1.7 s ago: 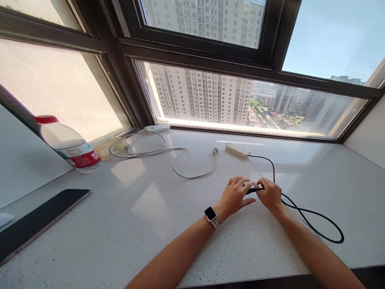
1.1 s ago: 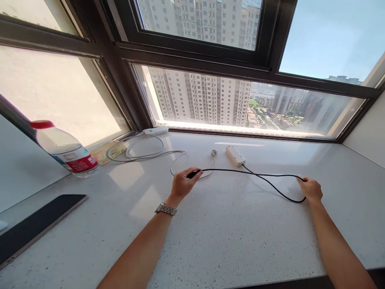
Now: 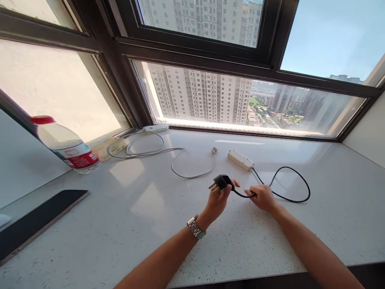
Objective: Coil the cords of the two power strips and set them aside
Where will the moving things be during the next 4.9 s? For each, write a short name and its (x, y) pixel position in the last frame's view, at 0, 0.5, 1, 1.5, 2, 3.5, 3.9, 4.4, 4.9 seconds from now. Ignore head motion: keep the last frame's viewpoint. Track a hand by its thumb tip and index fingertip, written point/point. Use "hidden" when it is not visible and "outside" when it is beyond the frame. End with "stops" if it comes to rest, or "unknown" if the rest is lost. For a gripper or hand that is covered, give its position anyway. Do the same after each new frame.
yellowed power strip with black cord: (240, 161) (239, 162) (240, 159) (238, 154) (272, 178) (238, 193) (240, 200) (242, 210) (249, 206)
left hand: (229, 186)/(233, 187) (172, 157)/(180, 167) (241, 189)/(239, 196) (180, 156)/(174, 182) (139, 162)/(147, 186) (205, 168)/(198, 185) (209, 169)/(202, 187) (221, 170)/(215, 177) (221, 180)/(216, 186)
right hand: (247, 189)/(256, 198) (280, 173)/(288, 181) (243, 196)/(239, 206) (243, 199)/(253, 204) (250, 185)/(257, 195) (251, 198)/(250, 182) (248, 207)/(247, 190) (245, 213)/(242, 190) (249, 204)/(253, 195)

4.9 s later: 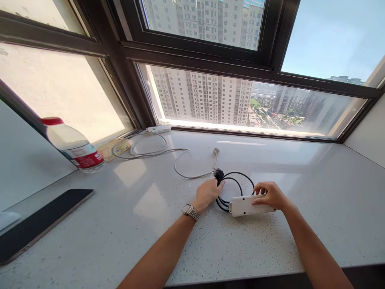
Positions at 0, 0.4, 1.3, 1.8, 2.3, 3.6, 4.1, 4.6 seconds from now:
yellowed power strip with black cord: (251, 206) (260, 211) (313, 210) (334, 203) stops
white power strip with gray cord: (159, 129) (159, 129) (159, 129) (159, 129) (158, 130) (168, 138) (192, 144) (196, 146)
left hand: (223, 180)/(217, 187) (234, 189)/(229, 190) (229, 190)/(231, 192) (209, 178)/(208, 172) (247, 195)/(243, 199) (100, 156)/(112, 179) (199, 169)/(196, 187) (235, 178)/(232, 191)
right hand: (251, 204)/(254, 196) (239, 197)/(242, 189) (274, 186)/(271, 179) (297, 178)/(303, 175) (248, 186)/(241, 187) (275, 183)/(271, 185) (254, 183)/(253, 188) (231, 195)/(236, 207)

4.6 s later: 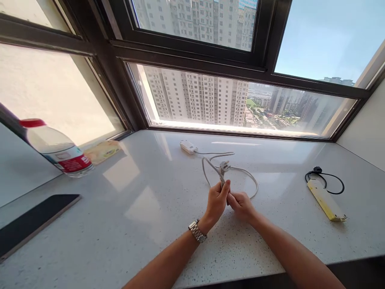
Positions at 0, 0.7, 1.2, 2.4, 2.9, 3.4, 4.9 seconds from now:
white power strip with gray cord: (189, 148) (197, 149) (208, 149) (209, 148) (202, 151) (204, 151) (266, 171)
left hand: (229, 179)/(227, 192) (46, 161)/(72, 197) (200, 175)/(180, 190) (219, 164)/(208, 180) (134, 151)/(147, 174) (259, 218)/(236, 220) unknown
right hand: (226, 196)/(231, 208) (253, 186)/(268, 186) (256, 207)/(256, 211) (265, 190)/(261, 199) (245, 204)/(246, 207) (256, 170)/(260, 176) (246, 183)/(257, 189)

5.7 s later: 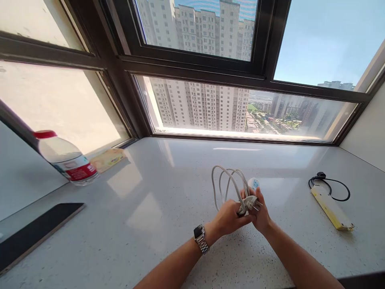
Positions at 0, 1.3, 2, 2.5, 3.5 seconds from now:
white power strip with gray cord: (254, 187) (246, 241) (223, 237) (237, 209) (319, 190)
left hand: (252, 218)/(245, 219) (234, 207)/(219, 216) (219, 181)/(209, 194) (213, 181)/(206, 192) (218, 187)/(213, 198)
right hand: (257, 186)/(246, 201) (244, 200)/(254, 179) (236, 198)/(237, 183) (208, 211)/(213, 196) (294, 175)/(294, 176)

